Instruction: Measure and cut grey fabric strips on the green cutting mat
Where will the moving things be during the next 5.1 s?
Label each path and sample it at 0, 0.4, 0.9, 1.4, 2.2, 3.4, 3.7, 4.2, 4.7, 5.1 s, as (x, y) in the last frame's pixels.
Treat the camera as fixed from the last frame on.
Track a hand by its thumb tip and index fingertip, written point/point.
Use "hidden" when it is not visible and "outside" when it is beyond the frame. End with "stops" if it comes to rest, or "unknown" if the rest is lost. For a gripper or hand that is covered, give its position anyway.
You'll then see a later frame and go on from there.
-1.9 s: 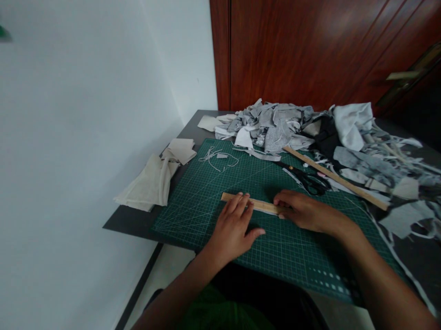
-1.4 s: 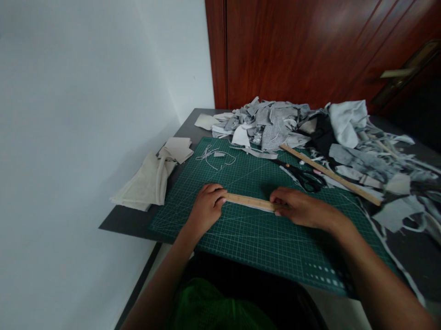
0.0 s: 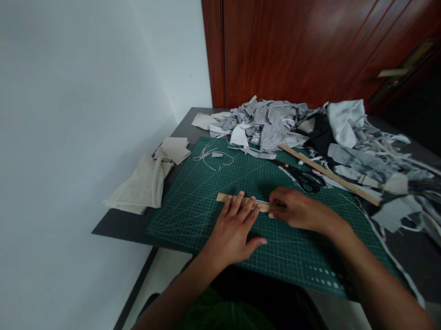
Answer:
narrow grey fabric strip: (246, 198) (244, 199) (247, 200) (247, 204) (248, 210) (245, 203) (244, 201) (248, 198) stops
left hand: (266, 243)/(260, 208) (268, 243)/(259, 208) (268, 247)/(259, 209) (268, 243)/(256, 216) (265, 236)/(248, 215) (263, 236)/(253, 210) (259, 229)/(253, 211) (250, 218)/(251, 202) stops
right hand: (271, 212)/(275, 210) (271, 212)/(273, 212) (273, 211)/(275, 213) (277, 214)/(279, 214) (280, 213)/(282, 215) (273, 214)/(276, 212) (272, 213)/(272, 213) (284, 213)/(282, 213) (284, 214)/(281, 212) (298, 202)/(293, 202)

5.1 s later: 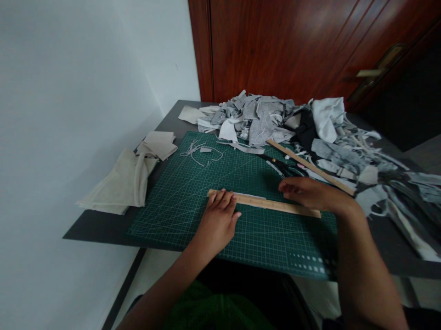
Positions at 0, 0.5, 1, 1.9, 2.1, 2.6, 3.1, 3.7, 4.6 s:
short wooden ruler: (262, 203) (260, 201) (255, 200) (254, 200) (258, 198) (261, 198) (246, 198) stops
narrow grey fabric strip: (238, 193) (238, 193) (238, 193) (236, 192) (237, 190) (243, 201) (240, 202) (237, 203) (237, 204)
left hand: (238, 213)/(240, 199) (237, 211)/(239, 198) (235, 207)/(234, 198) (229, 203)/(233, 192) (227, 202)/(232, 190) (236, 211)/(238, 203) (242, 219)/(241, 211) (246, 223)/(239, 197) (246, 223)/(237, 196)
right hand: (284, 196)/(279, 195) (290, 203)/(289, 195) (276, 211)/(278, 207) (267, 207)/(265, 203) (271, 204)/(271, 203) (272, 202)/(269, 201) (256, 201)/(253, 203) (257, 200)/(255, 202) (260, 201)/(259, 204)

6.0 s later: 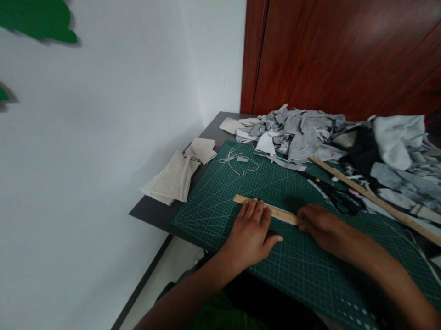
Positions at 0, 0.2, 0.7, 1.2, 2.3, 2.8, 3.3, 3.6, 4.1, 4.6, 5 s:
right hand: (302, 223)/(301, 228) (302, 223)/(301, 228) (304, 223)/(301, 227) (297, 221)/(290, 217) (297, 222)/(291, 224) (295, 222)/(291, 224) (295, 222)/(291, 224) (296, 223)/(292, 225) (296, 223)/(293, 226) stops

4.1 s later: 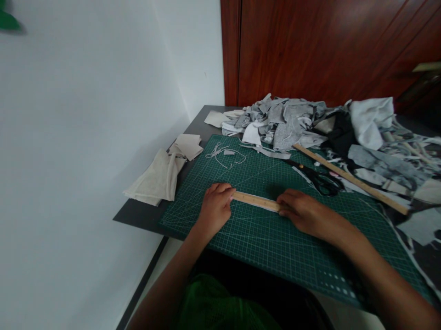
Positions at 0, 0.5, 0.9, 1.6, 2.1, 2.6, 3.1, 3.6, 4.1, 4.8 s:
left hand: (229, 197)/(238, 191) (229, 197)/(238, 192) (229, 196)/(240, 191) (228, 197)/(240, 192) (227, 198)/(240, 192) (234, 199)/(239, 189) (275, 235)/(263, 205) (275, 235)/(262, 206) (265, 221)/(259, 202) (262, 223)/(256, 205)

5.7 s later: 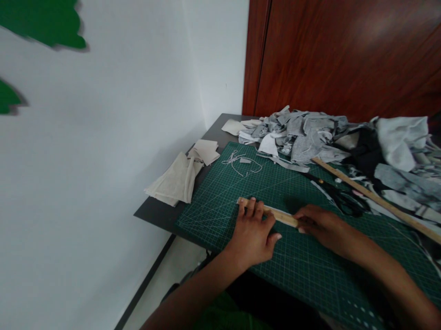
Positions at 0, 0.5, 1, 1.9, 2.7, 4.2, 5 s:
pink tailor's chalk: (357, 192) (357, 192) (357, 192) (357, 192) (357, 192) (331, 184) (270, 227)
left hand: (279, 237)/(273, 216) (281, 238)/(274, 214) (282, 238)/(275, 213) (279, 233)/(275, 211) (276, 232)/(275, 211) (293, 243)/(275, 211) (278, 239)/(281, 217)
right hand: (300, 225)/(294, 225) (301, 224)/(295, 226) (300, 224)/(295, 225) (305, 227)/(297, 223) (296, 212)/(293, 214) (338, 180)/(323, 183) (277, 236)/(263, 232)

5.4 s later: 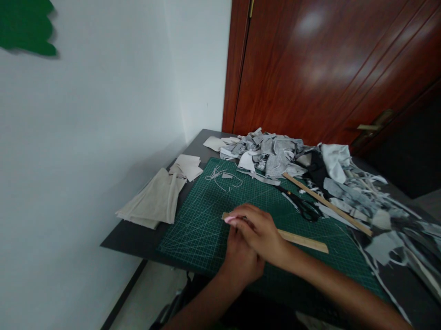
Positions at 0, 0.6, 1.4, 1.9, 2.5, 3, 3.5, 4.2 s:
pink tailor's chalk: (229, 219) (234, 210) (233, 212) (246, 215) (253, 219) (271, 224) (273, 217) hidden
right hand: (234, 219)/(227, 220) (234, 209)/(233, 212) (235, 210)/(232, 216) (249, 214)/(246, 220) (253, 216)/(248, 220) (274, 222)/(270, 228) (274, 215)/(271, 219) (271, 237)/(272, 227)

